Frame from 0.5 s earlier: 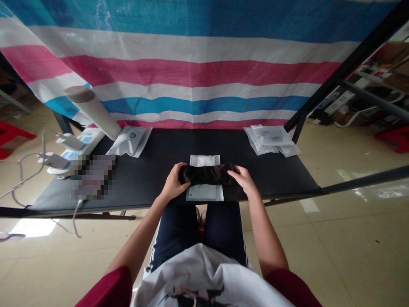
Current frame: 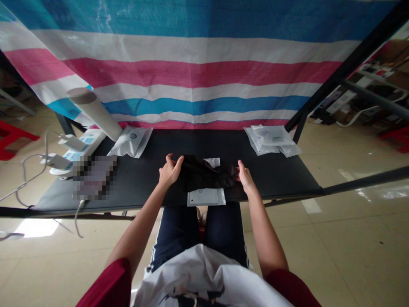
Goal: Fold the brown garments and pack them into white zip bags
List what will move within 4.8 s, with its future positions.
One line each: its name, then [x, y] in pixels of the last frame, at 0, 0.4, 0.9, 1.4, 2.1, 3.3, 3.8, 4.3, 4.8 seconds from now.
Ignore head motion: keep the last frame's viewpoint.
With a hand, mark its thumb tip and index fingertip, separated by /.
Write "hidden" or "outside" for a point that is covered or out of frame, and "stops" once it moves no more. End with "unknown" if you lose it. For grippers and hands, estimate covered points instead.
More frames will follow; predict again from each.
dark brown garment: [204, 174] [202, 168] [204, 166] [204, 175] [198, 172] stops
left hand: [181, 158]/[174, 156] [186, 167]/[179, 159] [189, 173]/[188, 174] [198, 177]/[195, 170] [189, 177]/[180, 163] [157, 177]/[149, 164] stops
right hand: [238, 161]/[232, 172] [227, 169]/[227, 168] [235, 164]/[232, 167] [217, 172]/[217, 167] [210, 181]/[217, 165] [269, 173]/[277, 168] [268, 172]/[276, 168] unknown

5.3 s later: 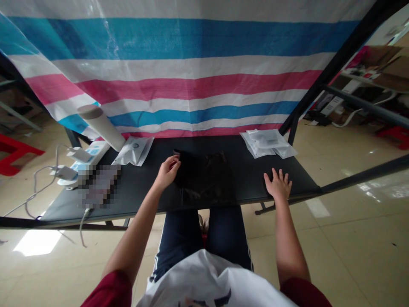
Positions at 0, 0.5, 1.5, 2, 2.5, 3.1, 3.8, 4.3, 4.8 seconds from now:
dark brown garment: [203, 177] [206, 176] [205, 175] [204, 173] [204, 174] [205, 175] [206, 177] [208, 182] [205, 191]
left hand: [181, 162]/[181, 163] [197, 196]/[198, 178] [182, 186]/[180, 193] [184, 179]/[177, 172] [185, 176]/[182, 173] [185, 178]/[183, 175] [180, 182]/[181, 182] [180, 190]/[187, 181] [174, 196]/[177, 200]

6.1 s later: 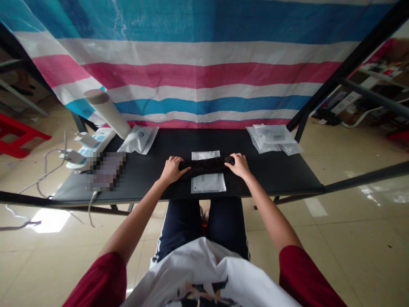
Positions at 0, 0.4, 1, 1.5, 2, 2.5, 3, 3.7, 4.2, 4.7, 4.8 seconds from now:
dark brown garment: [208, 165] [210, 155] [210, 175] [207, 175] [206, 171] [207, 171] [207, 163] [204, 160] [223, 157] [214, 175] [212, 175]
white zip bag: [208, 177] [208, 177] [208, 177] [208, 177] [208, 177] [208, 177] [208, 177] [208, 177] [197, 174] [200, 162] [200, 164]
left hand: [190, 168]/[184, 164] [191, 163]/[184, 161] [215, 202]/[206, 185] [199, 205]/[212, 193] [203, 172]/[201, 167] [207, 187]/[208, 177] [204, 168]/[205, 162] [212, 169]/[210, 169] [213, 177]/[210, 177] [202, 166]/[203, 171] [202, 167]/[202, 173]
right hand: [226, 164]/[229, 158] [230, 141]/[234, 138] [205, 155]/[207, 151] [203, 158]/[205, 154] [202, 159]/[204, 155] [202, 159]/[204, 155] [205, 153]/[203, 155] [203, 162]/[205, 153] [227, 155]/[224, 152] [215, 168]/[213, 170] [213, 168]/[211, 167]

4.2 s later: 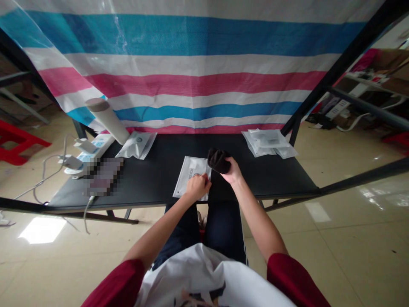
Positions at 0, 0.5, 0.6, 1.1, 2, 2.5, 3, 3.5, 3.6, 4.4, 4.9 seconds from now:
dark brown garment: [219, 161] [210, 179] [208, 179] [209, 170] hidden hidden hidden hidden hidden hidden hidden
white zip bag: [192, 177] [193, 165] [193, 167] [193, 176] [194, 177] [196, 177] [196, 176] [194, 175] [194, 175] [195, 179] [207, 181]
left hand: [209, 181]/[206, 181] [198, 170]/[199, 175] [198, 171]/[198, 176] [204, 173]/[203, 178] [207, 199]/[203, 185] [200, 185]/[195, 168] [201, 183]/[193, 168] [207, 194]/[209, 194] [207, 193]/[209, 194] [210, 198]/[212, 199] [218, 210]/[219, 210]
right hand: [222, 159]/[220, 156] [211, 172]/[209, 174] [209, 172]/[207, 171] [203, 170]/[205, 165] [212, 180]/[210, 179] [202, 182]/[197, 172] [204, 182]/[202, 183] [207, 191]/[213, 190] [207, 189]/[215, 188] [207, 159]/[211, 160] [217, 184]/[217, 188]

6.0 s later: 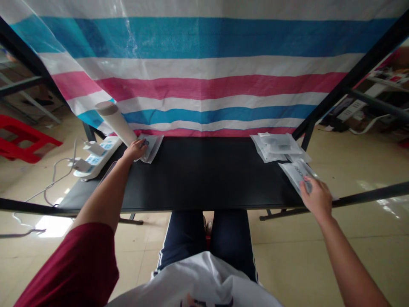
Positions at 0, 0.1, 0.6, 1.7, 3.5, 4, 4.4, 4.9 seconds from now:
white zip bag: [147, 148] [153, 149] [206, 191] [204, 187] [209, 191] [209, 191] [209, 191] hidden
left hand: [152, 139]/[146, 139] [157, 146]/[152, 145] [212, 194]/[205, 184] [213, 163]/[213, 166] [200, 186]/[190, 166] [189, 182]/[192, 170] [190, 178]/[192, 178] [214, 188]/[210, 183]
right hand: [302, 182]/[302, 176] [293, 185]/[292, 180] [231, 178]/[230, 180] [217, 206]/[216, 212] [229, 166]/[231, 175] [227, 180]/[228, 178] [235, 171]/[234, 172] [246, 171]/[240, 186]

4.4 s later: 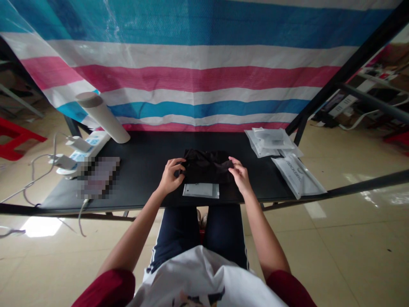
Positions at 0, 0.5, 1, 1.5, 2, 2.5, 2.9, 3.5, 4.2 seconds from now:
dark brown garment: [206, 167] [209, 177] [197, 172] [194, 170] [199, 174] stops
left hand: [182, 174]/[185, 174] [207, 184]/[203, 179] [172, 181]/[168, 176] [180, 181]/[174, 165] [163, 173]/[159, 166] [149, 173]/[144, 180] [148, 175]/[142, 182] [145, 175]/[140, 182] [143, 175]/[139, 183]
right hand: [228, 166]/[227, 168] [239, 167]/[233, 182] [215, 179]/[214, 175] [213, 185]/[216, 172] [247, 172]/[238, 174] [248, 173]/[239, 176] stops

